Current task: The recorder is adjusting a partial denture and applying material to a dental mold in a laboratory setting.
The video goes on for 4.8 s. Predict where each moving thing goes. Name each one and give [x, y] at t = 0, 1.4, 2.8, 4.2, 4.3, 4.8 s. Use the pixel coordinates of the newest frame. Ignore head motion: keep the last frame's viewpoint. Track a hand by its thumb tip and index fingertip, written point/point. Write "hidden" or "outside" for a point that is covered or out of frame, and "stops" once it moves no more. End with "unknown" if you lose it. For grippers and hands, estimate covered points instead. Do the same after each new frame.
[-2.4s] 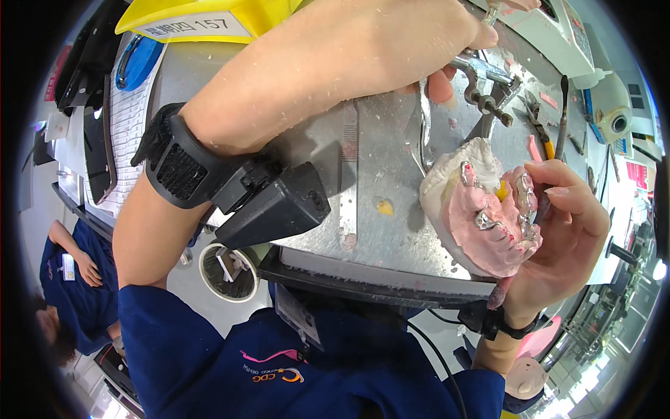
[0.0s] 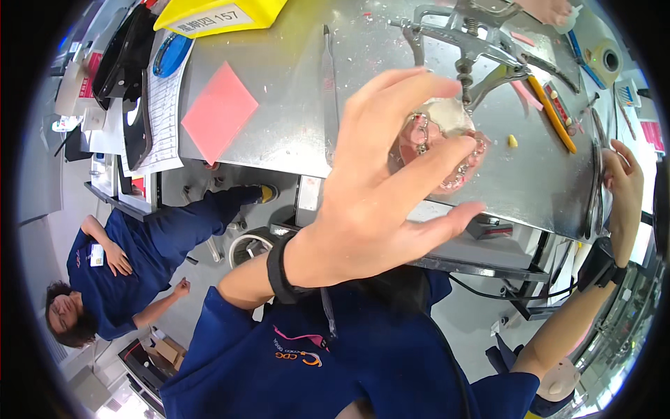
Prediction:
metal articulator with pink dental casts: [448, 120] [449, 116] [451, 131] [453, 130] [454, 132] [463, 150]
metal partial denture framework: [459, 173] [476, 158] [451, 186] [452, 185] [455, 186] [466, 179]
slim steel wax carver: [605, 152] [539, 137] [540, 167] [538, 168] [545, 184] [538, 211]
left hand: [444, 192]/[457, 151] [437, 176]/[451, 155] [427, 198]/[431, 99] [427, 193]/[434, 158] [428, 191]/[434, 161] [434, 195]/[450, 177]
right hand: [606, 151]/[607, 144] [531, 129]/[531, 128] [536, 180]/[539, 159] [533, 168]/[534, 162] [532, 186]/[537, 176] [519, 203]/[530, 202]

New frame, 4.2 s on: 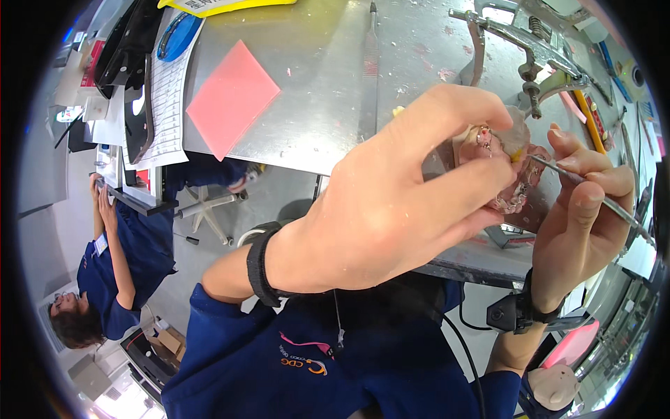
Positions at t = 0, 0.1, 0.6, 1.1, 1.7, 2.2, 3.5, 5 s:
metal articulator with pink dental casts: [511, 138] [511, 141] [518, 161] [507, 120] [513, 123] [502, 141] [502, 141] [558, 173]
metal partial denture framework: [508, 201] [511, 203] [519, 194] [518, 190] [522, 194] [508, 203] [506, 206] [572, 248]
slim steel wax carver: [591, 191] [596, 207] [583, 234] [581, 235] [579, 229] [580, 241] [586, 223] [559, 309]
left hand: [474, 207]/[495, 170] [477, 204]/[494, 173] [481, 209]/[506, 192] [474, 212]/[505, 195] [472, 204]/[505, 185] [447, 231]/[491, 177] [454, 201]/[480, 173] unknown
right hand: [590, 191]/[585, 182] [587, 210]/[585, 196] [568, 225]/[574, 222] [565, 215]/[572, 221] [559, 209]/[568, 220] [556, 213]/[572, 230] [584, 211]/[579, 210] [467, 295]/[620, 207]

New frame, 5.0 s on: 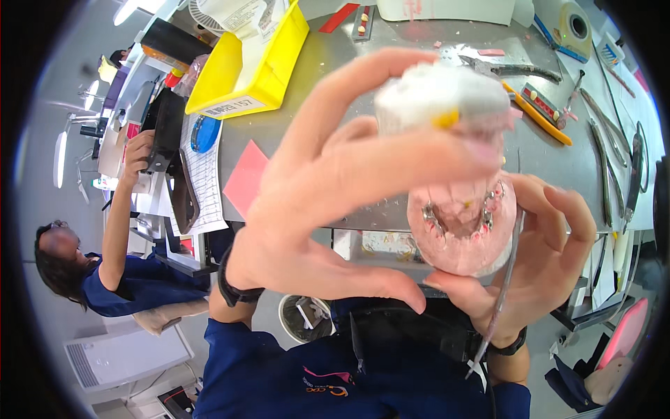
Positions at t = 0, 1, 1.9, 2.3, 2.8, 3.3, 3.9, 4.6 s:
metal articulator with pink dental casts: [455, 178] [432, 224] [434, 178] [432, 180] [425, 182] [427, 179] [399, 197] [399, 197]
metal partial denture framework: [461, 228] [463, 279] [434, 235] [433, 235] [429, 233] [443, 224] [402, 286] [421, 275]
slim steel wax carver: [505, 288] [508, 266] [526, 215] [521, 206] [521, 213] [511, 211] [527, 257] [491, 287]
left hand: [453, 259]/[505, 109] [434, 178]/[392, 76] [419, 252]/[425, 199] [416, 247]/[421, 199] [414, 263]/[412, 206] [425, 261]/[423, 219] [368, 302]/[379, 292] [390, 282]/[404, 276]
right hand: [414, 290]/[553, 174] [424, 332]/[516, 195] [518, 211]/[512, 202] [522, 206]/[508, 188] [520, 211]/[512, 193] [520, 224]/[504, 197] [537, 272]/[535, 245] [482, 309]/[493, 278]

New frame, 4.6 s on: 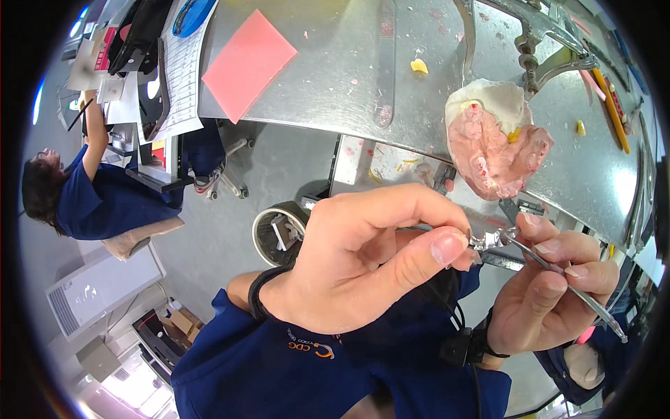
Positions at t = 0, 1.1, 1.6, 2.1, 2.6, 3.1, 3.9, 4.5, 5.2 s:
metal articulator with pink dental casts: [495, 120] [510, 107] [510, 121] [511, 125] [509, 118] [507, 116] [519, 151] [512, 150] [514, 146]
metal partial denture framework: [490, 240] [521, 175] [510, 190] [512, 195] [504, 187] [506, 188] [528, 175] [489, 180] [524, 178]
slim steel wax carver: [567, 281] [588, 236] [591, 241] [588, 233] [592, 205] [571, 187] [628, 235] [614, 214] [617, 208]
left hand: [451, 241]/[458, 233] [477, 208]/[501, 184] [474, 206]/[495, 117] [474, 203]/[490, 99] [480, 203]/[479, 100] [474, 198]/[476, 102] [490, 198]/[507, 162] [494, 200]/[503, 178] [474, 217]/[517, 163]
right hand: [555, 305]/[568, 268] [560, 147]/[547, 130] [551, 153]/[547, 131] [567, 157]/[567, 140] [581, 213]/[587, 176] [566, 188]/[571, 170] [633, 239]/[628, 215] [592, 202]/[597, 188] [614, 232]/[616, 185]

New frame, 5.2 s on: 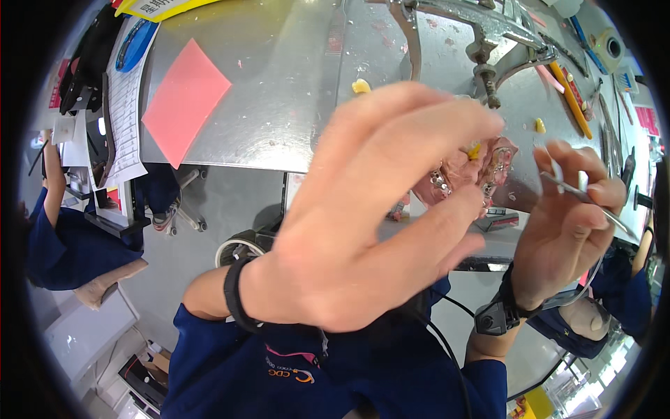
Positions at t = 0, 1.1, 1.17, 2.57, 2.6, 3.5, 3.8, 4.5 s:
metal articulator with pink dental casts: [473, 159] [497, 115] [498, 113] [473, 107] [473, 106] [538, 82] [575, 96] [585, 117]
metal partial denture framework: [487, 191] [552, 189] [553, 187] [485, 203] [484, 204] [537, 161] [588, 141] [630, 178]
slim steel wax carver: [588, 201] [576, 254] [577, 252] [541, 223] [540, 224] [580, 233] [595, 246] [616, 270]
left hand: [437, 235]/[479, 180] outside outside outside outside unknown
right hand: [587, 227]/[584, 177] [582, 296]/[557, 126] [579, 318]/[559, 127] [375, 269]/[598, 126] [373, 266]/[598, 127] [472, 331]/[602, 130] [581, 260]/[611, 145] unknown

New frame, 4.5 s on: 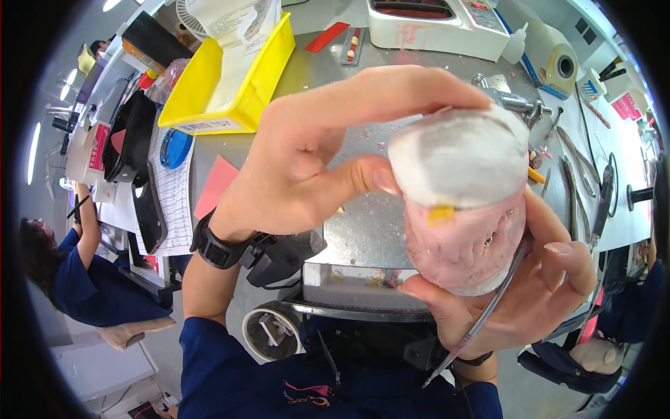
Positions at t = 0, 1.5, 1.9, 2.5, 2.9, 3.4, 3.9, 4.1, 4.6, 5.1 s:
metal articulator with pink dental casts: [463, 204] [439, 187] [434, 204] [409, 227] [403, 235] [405, 234] [407, 236] [407, 237] [405, 225] [392, 236]
metal partial denture framework: [488, 241] [412, 215] [419, 233] [400, 277] [394, 282] [392, 280] [391, 282] [394, 289] [394, 273] [393, 265]
slim steel wax carver: [492, 304] [482, 298] [480, 287] [459, 289] [452, 291] [451, 288] [450, 289] [452, 289] [452, 287] [518, 276]
left hand: [418, 200]/[437, 90] [410, 226]/[430, 81] [383, 238]/[390, 113] [349, 182]/[330, 97] [339, 167]/[321, 100] [337, 158]/[321, 103] [333, 154]/[317, 108] [333, 154]/[318, 111] [321, 158]/[304, 122] [308, 219]/[279, 171]
right hand: [384, 297]/[557, 229] [384, 296]/[524, 205] [396, 312]/[513, 217] [379, 312]/[486, 241] [369, 325]/[479, 247] [367, 332]/[442, 225] [369, 343]/[449, 214] [369, 340]/[468, 204] [386, 303]/[470, 213] [510, 286]/[520, 259]

